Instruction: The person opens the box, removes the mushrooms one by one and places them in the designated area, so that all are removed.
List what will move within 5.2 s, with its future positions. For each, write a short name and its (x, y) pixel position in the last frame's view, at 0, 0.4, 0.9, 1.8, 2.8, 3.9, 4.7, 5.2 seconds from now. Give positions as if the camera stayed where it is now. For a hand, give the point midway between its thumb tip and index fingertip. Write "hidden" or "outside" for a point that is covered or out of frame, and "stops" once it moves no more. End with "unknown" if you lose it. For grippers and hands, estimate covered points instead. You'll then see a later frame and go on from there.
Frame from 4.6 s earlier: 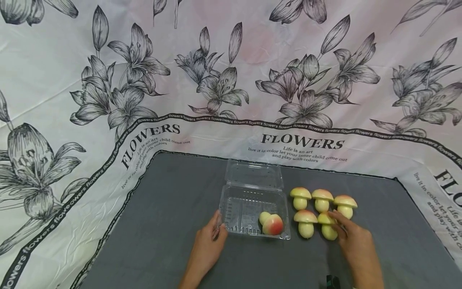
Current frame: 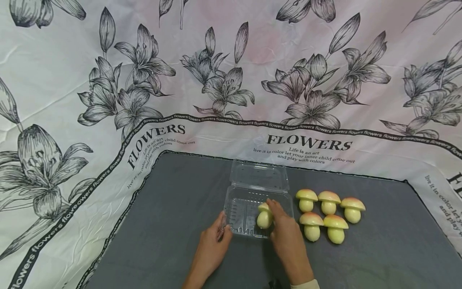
yellow toy mushroom with red-tinted cap: (265, 215) (269, 212) (277, 208) (304, 205) (343, 212) (365, 229) (361, 232) (359, 234)
right hand: (277, 212) (282, 209) (290, 205) (318, 204) (358, 211) (379, 227) (373, 228) (369, 229)

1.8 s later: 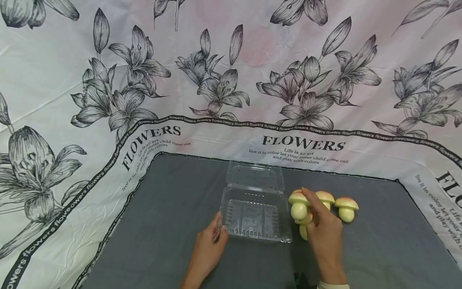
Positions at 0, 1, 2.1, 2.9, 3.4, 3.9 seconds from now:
yellow toy mushroom with red-tinted cap: (299, 205) (337, 211) (358, 228) (355, 231) stops
right hand: (312, 203) (351, 210) (372, 226) (366, 227) (363, 228) (360, 223)

